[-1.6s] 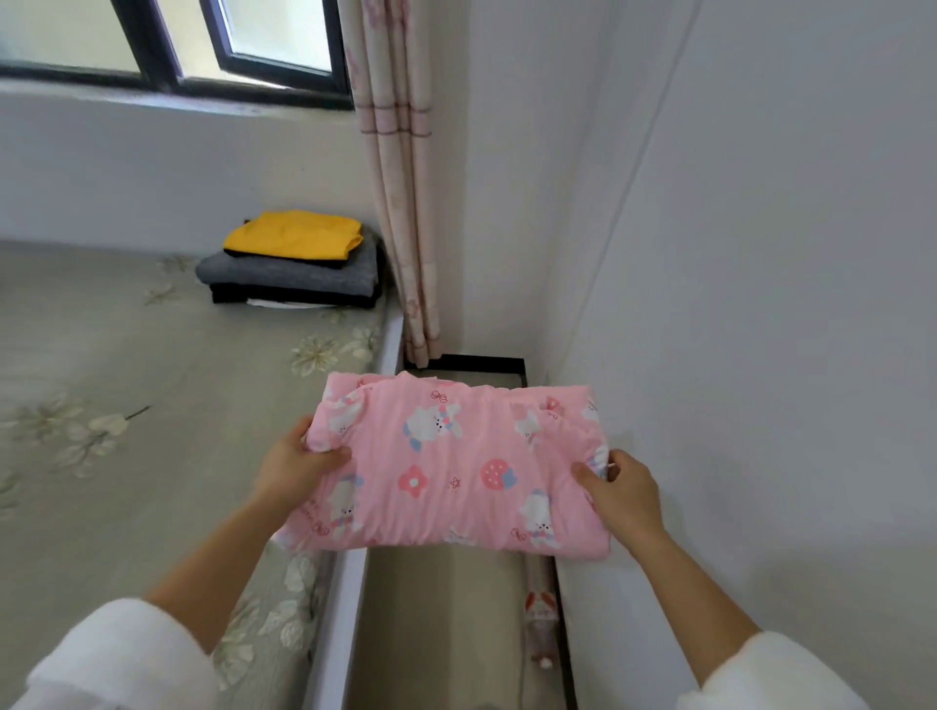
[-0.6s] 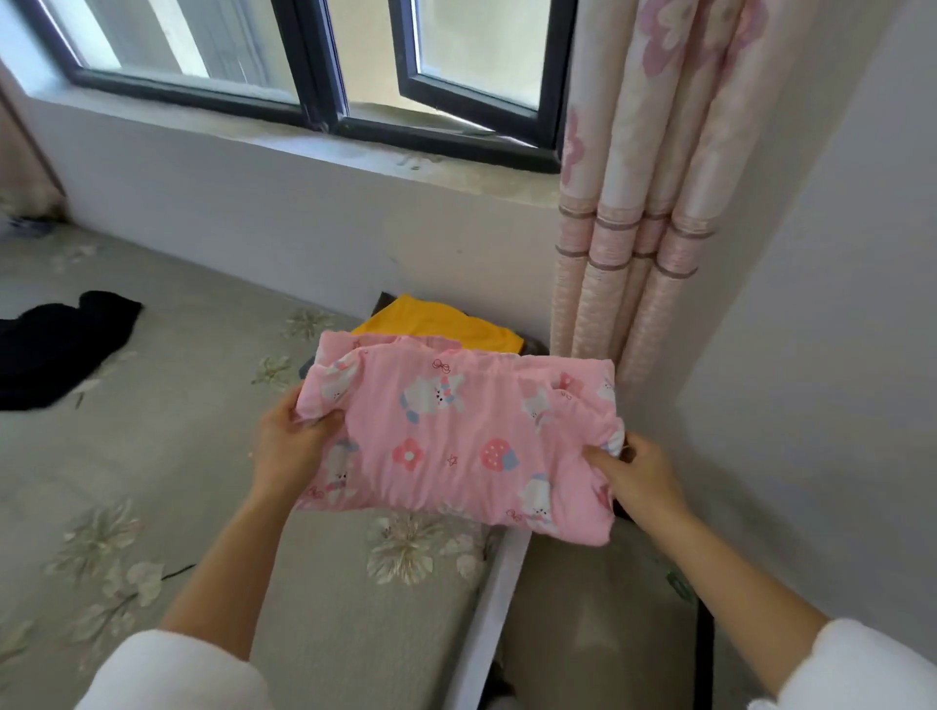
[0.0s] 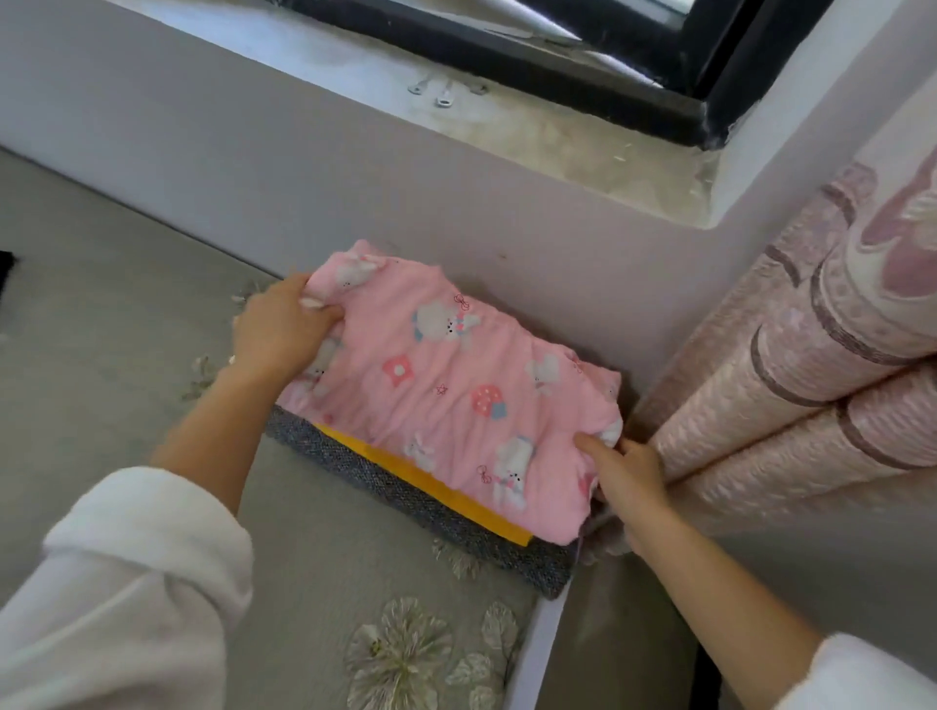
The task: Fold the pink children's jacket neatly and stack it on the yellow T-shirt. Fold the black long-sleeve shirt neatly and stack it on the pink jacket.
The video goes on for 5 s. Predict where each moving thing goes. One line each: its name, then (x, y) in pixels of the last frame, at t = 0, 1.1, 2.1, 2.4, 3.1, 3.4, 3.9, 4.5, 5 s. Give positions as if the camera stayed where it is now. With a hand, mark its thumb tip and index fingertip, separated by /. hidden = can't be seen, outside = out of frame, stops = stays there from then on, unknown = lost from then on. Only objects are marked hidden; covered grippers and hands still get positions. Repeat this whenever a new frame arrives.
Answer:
pink children's jacket: (447, 392) (418, 372) stops
left hand: (336, 307)/(317, 286) (402, 422)/(378, 382) unknown
right hand: (575, 436)/(578, 442) (482, 463)/(479, 404) unknown

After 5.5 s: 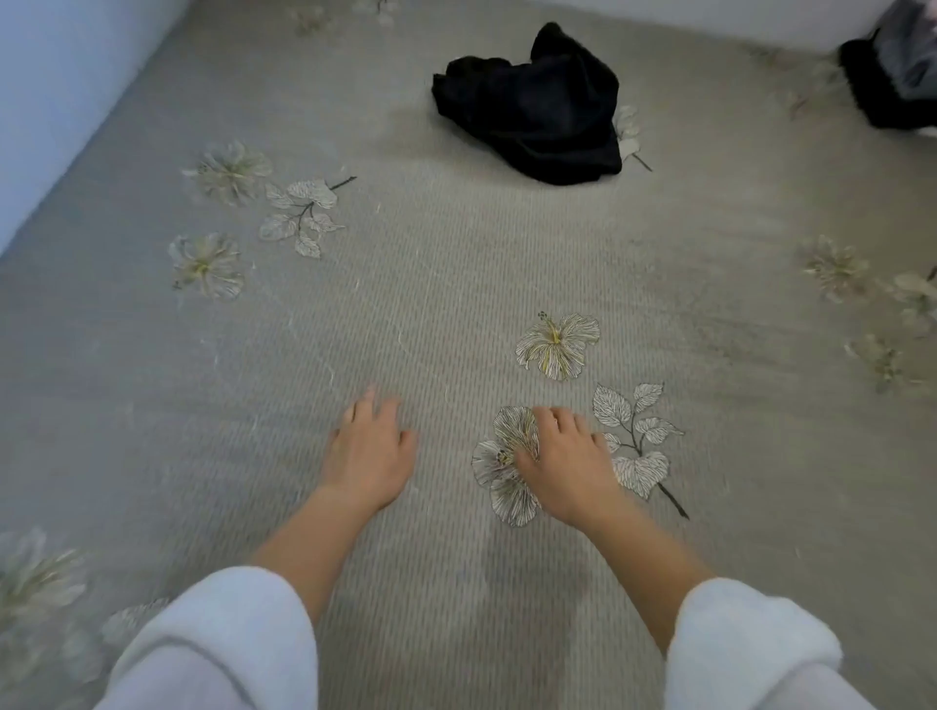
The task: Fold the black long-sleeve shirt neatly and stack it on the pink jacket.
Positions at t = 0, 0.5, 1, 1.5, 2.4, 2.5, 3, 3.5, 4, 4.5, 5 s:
black long-sleeve shirt: (539, 110) (539, 110) (539, 110) (531, 167) (498, 446) (490, 507) (501, 572) (767, 597) outside (585, 686) outside
left hand: (407, 423)/(391, 392) (475, 273)/(458, 244) (480, 256)/(460, 228) (481, 258)/(460, 222) (449, 620)/(431, 610) outside/(428, 679) (336, 661)/(356, 652) unknown
right hand: (518, 440)/(534, 412) (523, 323)/(546, 287) (537, 196)/(561, 158) (533, 251)/(536, 259) (546, 632)/(553, 646) (561, 692)/(572, 696) outside unknown

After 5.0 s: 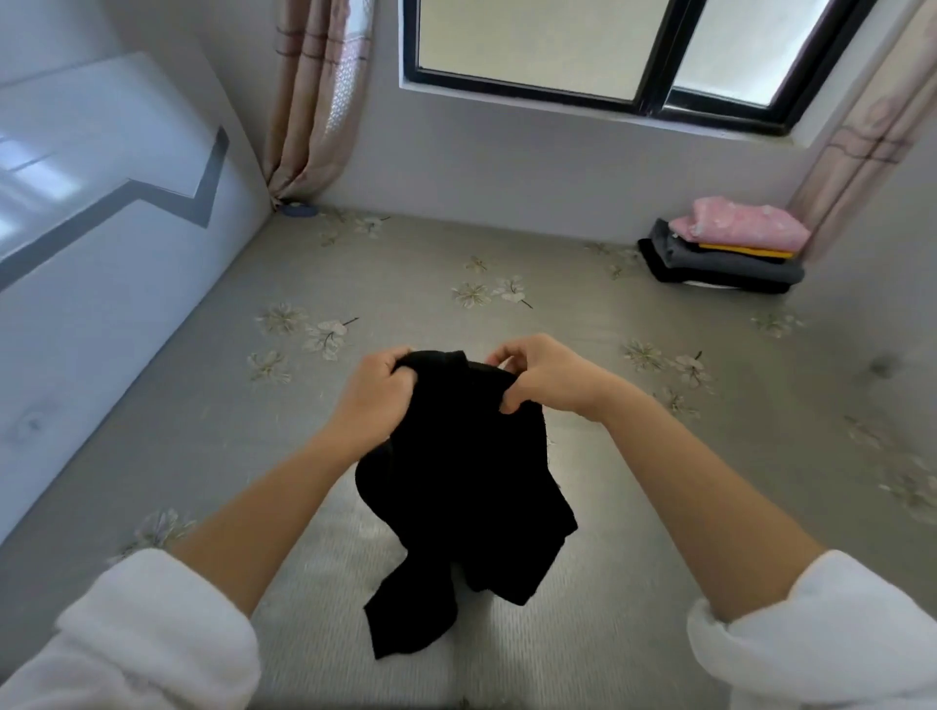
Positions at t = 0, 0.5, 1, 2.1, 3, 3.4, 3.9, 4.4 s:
black long-sleeve shirt: (466, 476) (431, 426) (449, 422) (464, 351) (448, 459) (456, 454) (467, 472) (454, 479)
left hand: (410, 376)/(430, 382) (315, 299)/(337, 291) (319, 290)/(322, 297) (350, 395)/(362, 370) (368, 566)/(355, 572) (491, 530)/(475, 505) (540, 523)/(530, 499) (539, 525)/(531, 498)
right hand: (505, 408)/(483, 382) (525, 387)/(520, 408) (630, 341)/(650, 340) (591, 393)/(594, 380) (531, 602)/(538, 599) (601, 556)/(596, 553) (587, 457)/(586, 452) (538, 433)/(556, 434)

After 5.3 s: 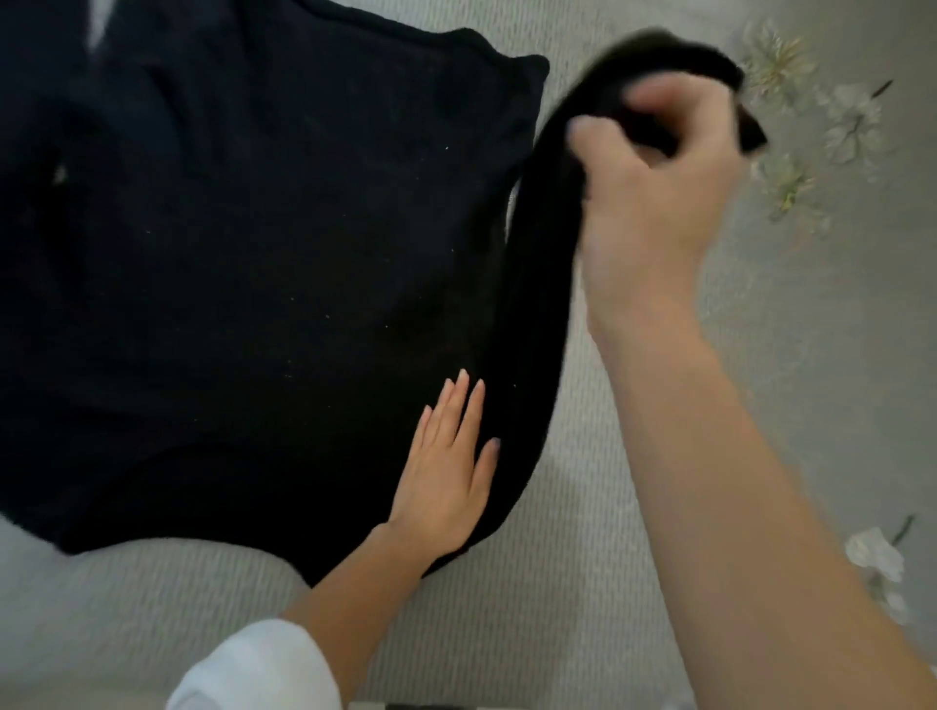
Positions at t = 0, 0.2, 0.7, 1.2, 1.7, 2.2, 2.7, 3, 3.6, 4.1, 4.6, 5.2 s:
black long-sleeve shirt: (278, 285) (245, 281) (276, 271) (272, 266) (300, 272) (197, 241) (236, 248) (173, 248) (149, 264) (237, 263) (220, 267) (284, 278)
left hand: (491, 434)/(478, 377) (453, 436)/(462, 402) (208, 293)/(224, 278) (199, 141)/(196, 103) outside outside outside outside outside (107, 353)/(122, 269) (61, 405)/(115, 354) (118, 342)/(112, 271)
right hand: (578, 130)/(613, 103) (353, 181)/(344, 154) (325, 434)/(370, 355) (319, 360)/(360, 295) (103, 290)/(113, 216) (90, 298)/(114, 240) (98, 301)/(117, 241) (82, 298)/(105, 237) outside (315, 277)/(329, 257) (349, 138)/(366, 109) (439, 210)/(458, 191)

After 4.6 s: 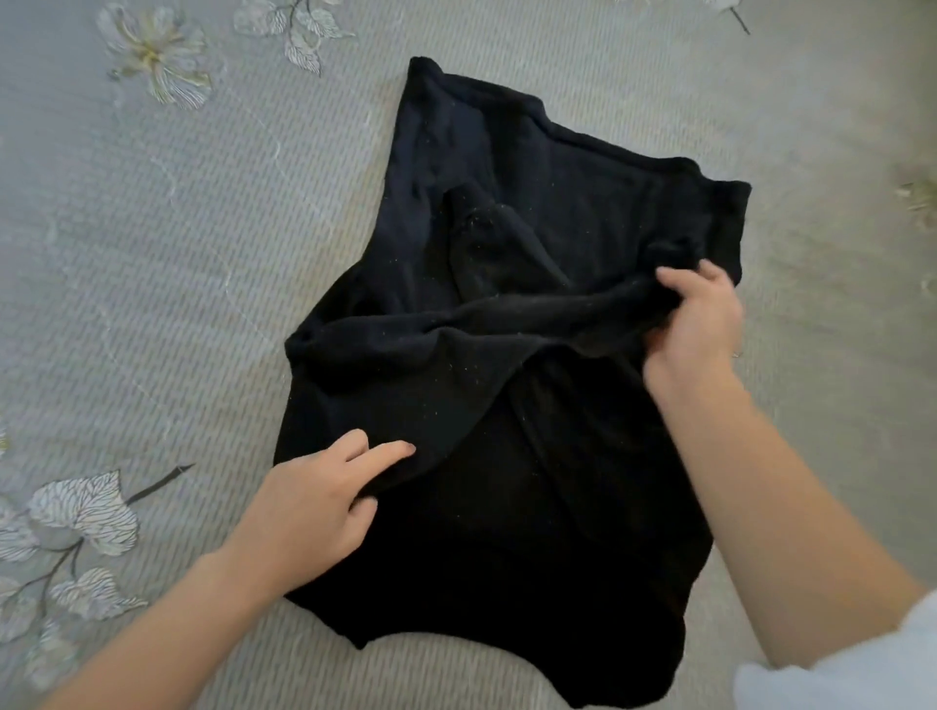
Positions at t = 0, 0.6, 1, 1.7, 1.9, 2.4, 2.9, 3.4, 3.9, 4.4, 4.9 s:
black long-sleeve shirt: (512, 381) (531, 381) (522, 376) (537, 407) (560, 452) (573, 688) (539, 524) (539, 505) (539, 505) (516, 501) (526, 532)
left hand: (371, 506)/(409, 456) (410, 444)/(400, 374) (413, 465)/(407, 396) (359, 592)/(388, 551) (390, 629)/(380, 611) outside (444, 360)/(424, 367) (496, 473)/(484, 404) (538, 436)/(513, 373) (696, 669)/(694, 574) (656, 672)/(682, 613)
right hand: (650, 277)/(678, 257) (681, 329)/(698, 312) (567, 455)/(587, 398) (635, 630)/(625, 596) (673, 648)/(680, 669) outside (734, 432)/(716, 421) (627, 500)/(651, 449) (682, 450)/(690, 409) (710, 462)/(735, 442) (692, 425)/(676, 413)

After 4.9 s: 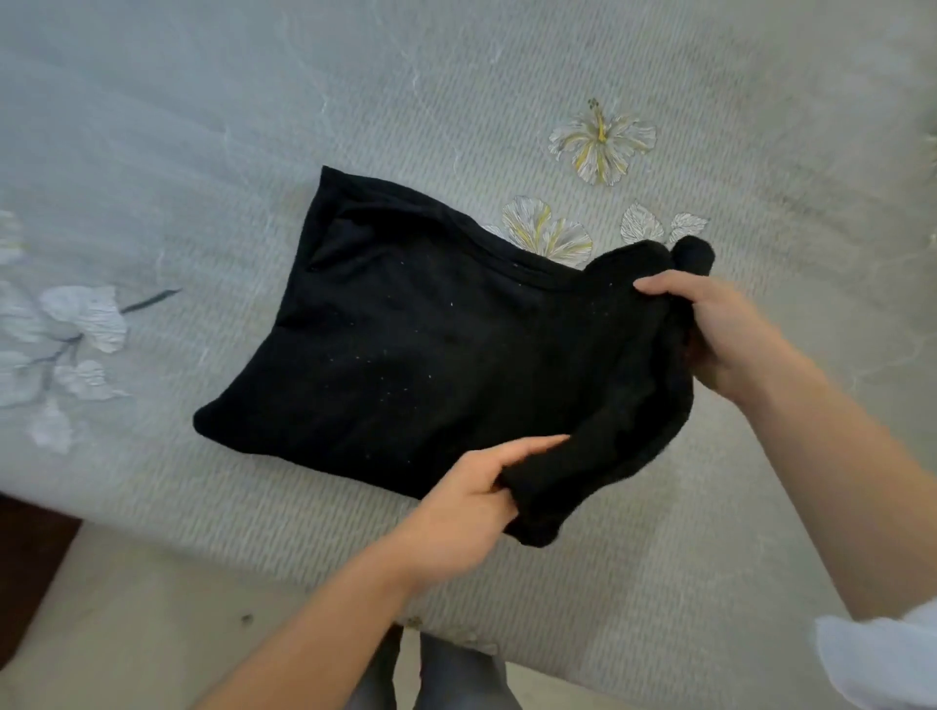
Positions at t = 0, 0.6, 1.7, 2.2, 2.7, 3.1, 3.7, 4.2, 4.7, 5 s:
black long-sleeve shirt: (454, 359) (339, 350) (353, 340) (439, 434) outside hidden hidden outside outside outside
left hand: (547, 485)/(581, 443) (232, 436)/(205, 423) (297, 425)/(296, 415) (318, 432)/(305, 410) (757, 691)/(722, 593) outside outside outside outside outside
right hand: (625, 286)/(623, 294) (328, 266)/(349, 226) (393, 239)/(437, 210) (548, 430)/(549, 426) outside outside unknown

